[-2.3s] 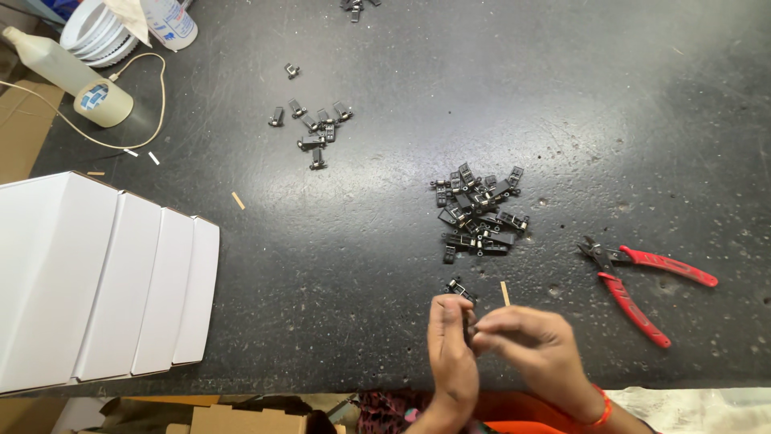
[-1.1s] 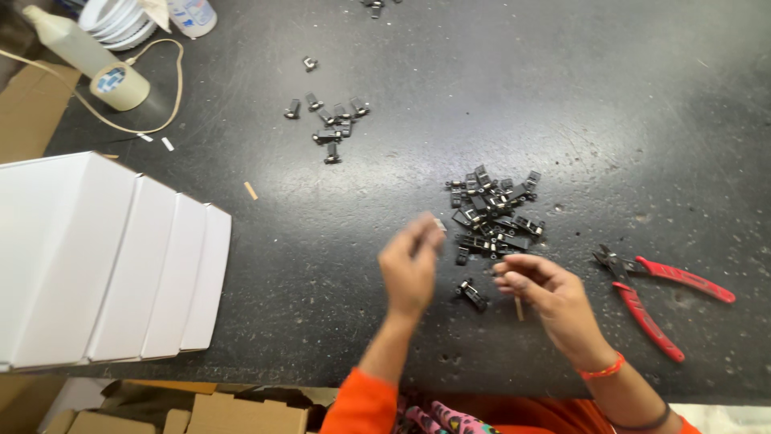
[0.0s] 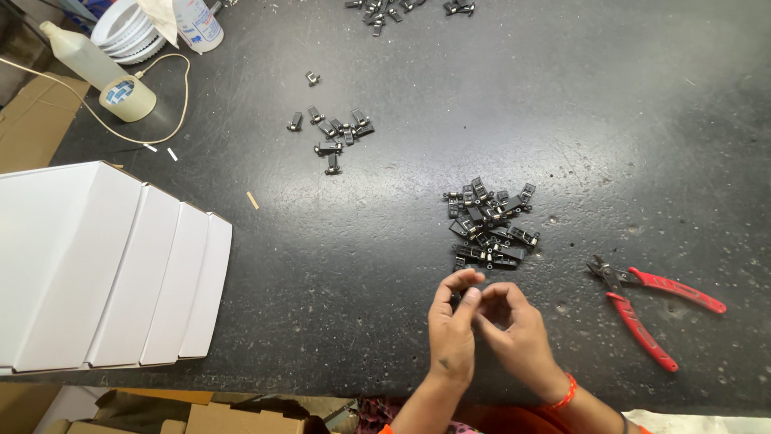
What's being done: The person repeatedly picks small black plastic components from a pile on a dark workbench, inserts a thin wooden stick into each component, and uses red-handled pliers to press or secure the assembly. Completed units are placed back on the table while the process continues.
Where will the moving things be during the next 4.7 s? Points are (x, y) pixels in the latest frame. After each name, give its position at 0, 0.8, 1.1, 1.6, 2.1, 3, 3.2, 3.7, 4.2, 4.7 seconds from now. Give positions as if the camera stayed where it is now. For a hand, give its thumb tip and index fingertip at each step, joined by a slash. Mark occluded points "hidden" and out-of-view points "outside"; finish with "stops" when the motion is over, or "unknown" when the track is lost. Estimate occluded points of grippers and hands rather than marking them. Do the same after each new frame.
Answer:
red-handled pliers: (636, 292) (636, 292) (636, 292) (636, 292) (657, 296) (556, 322) (568, 326) (649, 290) stops
black plastic clip with metal ring: (464, 301) (493, 316) (425, 287) (469, 295) (471, 289) (513, 301) (522, 300) (509, 305) (467, 316) (475, 307)
left hand: (471, 290)/(476, 273) (489, 301)/(498, 307) (430, 270)/(450, 274) (480, 283)/(487, 276) (489, 284)/(491, 277) (525, 296)/(528, 294) (538, 296)/(540, 292) (509, 298)/(510, 292) (449, 285)/(463, 263) (466, 297)/(466, 281)
right hand: (476, 313)/(484, 298) (501, 321)/(495, 333) (532, 317)/(519, 330) (569, 301)/(587, 259) (635, 310)/(620, 268) (538, 330)/(536, 292) (551, 330)/(545, 299) (555, 304)/(552, 283) (479, 333)/(478, 325) (504, 307)/(496, 296)

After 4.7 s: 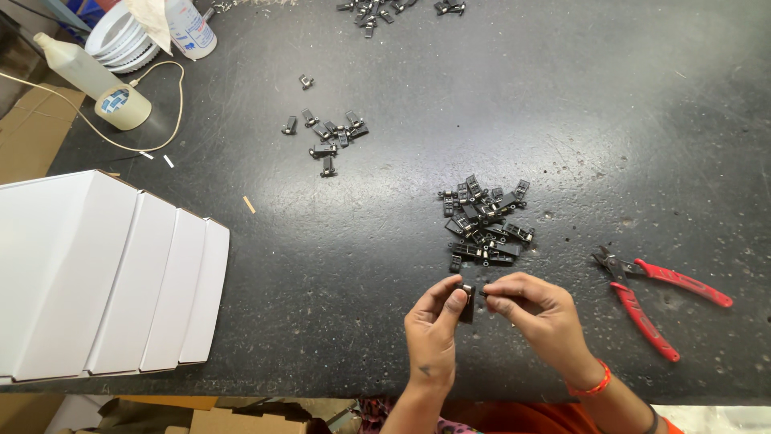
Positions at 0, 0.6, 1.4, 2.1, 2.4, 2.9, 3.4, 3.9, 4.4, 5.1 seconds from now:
red-handled pliers: (640, 282) (640, 282) (640, 282) (640, 282) (640, 282) (640, 282) (640, 282) (640, 282) (640, 282) (580, 327)
black plastic clip with metal ring: (466, 303) (468, 304) (474, 310) (349, 148) stops
black plastic clip with metal ring: hidden hidden hidden hidden hidden (498, 255) (486, 305) (451, 302) (518, 317) (489, 308)
left hand: (459, 294)/(459, 279) (460, 296)/(460, 282) (474, 312)/(468, 299) (412, 212)/(413, 210) (464, 263)/(461, 247) (460, 264)/(457, 256) (485, 314)/(473, 282) (454, 288)/(468, 292) (525, 307)/(526, 299) (513, 298)/(516, 295)
right hand: (497, 303)/(489, 292) (495, 301)/(497, 293) (491, 305)/(510, 289) (505, 280)/(506, 276) (503, 280)/(504, 277) (520, 265)/(514, 258) (506, 311)/(500, 310) (546, 314)/(524, 318) (533, 346)/(518, 321) (572, 343)/(563, 287)

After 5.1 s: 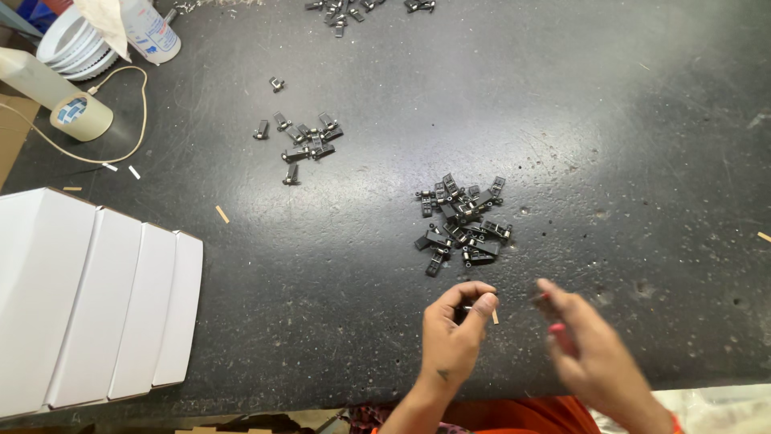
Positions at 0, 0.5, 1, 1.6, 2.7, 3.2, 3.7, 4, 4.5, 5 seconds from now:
red-handled pliers: (557, 325) (548, 340) (604, 275) (595, 276) stops
black plastic clip with metal ring: (467, 311) (484, 319) (477, 314) (450, 342) (460, 323) (413, 243) (352, 104) stops
black plastic clip with metal ring: hidden hidden hidden hidden hidden hidden (444, 249) (436, 269) (455, 302) (424, 301)
left hand: (490, 300)/(493, 296) (507, 307)/(510, 303) (492, 301)/(501, 299) (442, 308)/(453, 296) (458, 327)/(451, 309) (413, 248)/(411, 238) (445, 254)/(444, 242) (442, 270)/(434, 258) (455, 307)/(451, 296) (418, 284)/(438, 287)
right hand: (551, 341)/(539, 286) (542, 352)/(531, 302) (572, 288)/(588, 253) (488, 329)/(490, 321) (482, 315)/(478, 309) (474, 278)/(464, 272) (487, 299)/(482, 292) (482, 293)/(477, 291) (473, 310)/(474, 307) (514, 313)/(502, 323)

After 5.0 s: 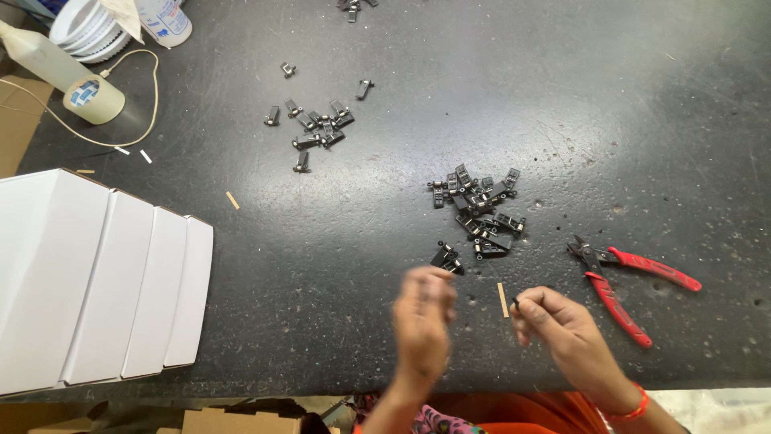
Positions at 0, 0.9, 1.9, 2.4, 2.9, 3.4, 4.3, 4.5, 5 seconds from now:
red-handled pliers: (614, 269) (588, 319) (589, 295) (615, 275) (583, 294) stops
black plastic clip with metal ring: (436, 293) (475, 310) (539, 259) (564, 231) (480, 320) (437, 325) (447, 313) (445, 309) (457, 319)
left hand: (430, 276)/(450, 279) (499, 298)/(503, 293) (558, 254)/(555, 254) (577, 227)/(568, 235) (481, 307)/(491, 308) (427, 291)/(435, 271) (430, 291)/(455, 294) (435, 299)/(440, 292) (453, 315)/(452, 299)
right hand: (527, 307)/(515, 317) (577, 322)/(566, 282) (576, 311)/(573, 279) (594, 276)/(582, 268) (526, 317)/(527, 294) (480, 322)/(480, 314) (460, 334)/(455, 328) (477, 313)/(471, 306) (479, 310)/(477, 302)

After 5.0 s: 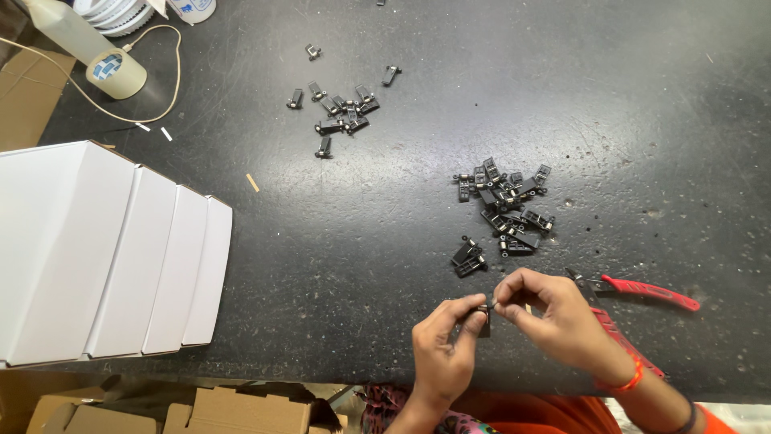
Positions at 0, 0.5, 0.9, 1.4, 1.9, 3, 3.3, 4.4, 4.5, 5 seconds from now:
red-handled pliers: (612, 300) (612, 300) (612, 300) (612, 300) (612, 300) (598, 339) (592, 336) (625, 294) stops
black plastic clip with metal ring: (484, 318) (443, 239) (308, 110) stops
black plastic clip with metal ring: (464, 251) (464, 251) (464, 251) (487, 291) (419, 283) (517, 310) (538, 313) (504, 331) (484, 324) (483, 319)
left hand: (481, 314)/(481, 297) (440, 238)/(446, 241) (466, 238)/(454, 217) (487, 295)/(490, 277) (424, 263)/(444, 266) (537, 303)/(542, 295) (563, 305)/(568, 299) (498, 296)/(507, 290) (476, 288)/(485, 274) (467, 290)/(479, 289)
right hand: (505, 310)/(503, 302) (508, 272)/(502, 270) (522, 297)/(516, 297) (503, 298)/(504, 303) (567, 297)/(561, 325) (596, 355)/(581, 294) (588, 352)/(577, 294) (534, 317)/(534, 304) (534, 315)/(533, 303) (494, 336)/(492, 326)

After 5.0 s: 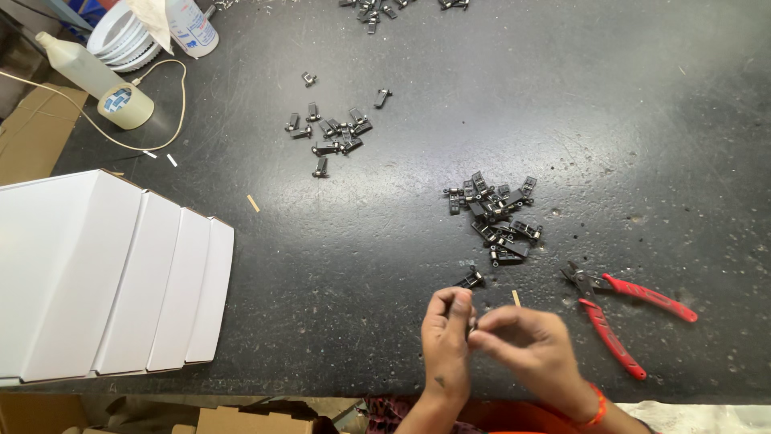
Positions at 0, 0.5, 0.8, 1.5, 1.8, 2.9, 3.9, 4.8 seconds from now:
black plastic clip with metal ring: (471, 323) (477, 317) (477, 316) (484, 311) (490, 321) (476, 294) (355, 161) (355, 161)
black plastic clip with metal ring: (470, 280) (470, 280) (470, 280) (470, 280) (470, 280) (470, 280) (472, 295) (507, 327)
left hand: (457, 296)/(469, 296) (470, 314)/(470, 293) (471, 314)/(470, 294) (483, 319)/(479, 301) (487, 332)/(487, 321) (471, 305)/(470, 286) (471, 296)/(474, 280) (522, 315)/(526, 303)
right hand: (485, 340)/(483, 331) (499, 314)/(495, 304) (503, 311)/(500, 300) (506, 307)/(500, 300) (506, 314)/(500, 312) (488, 288)/(481, 295) (493, 297)/(492, 293) (560, 334)/(558, 300)

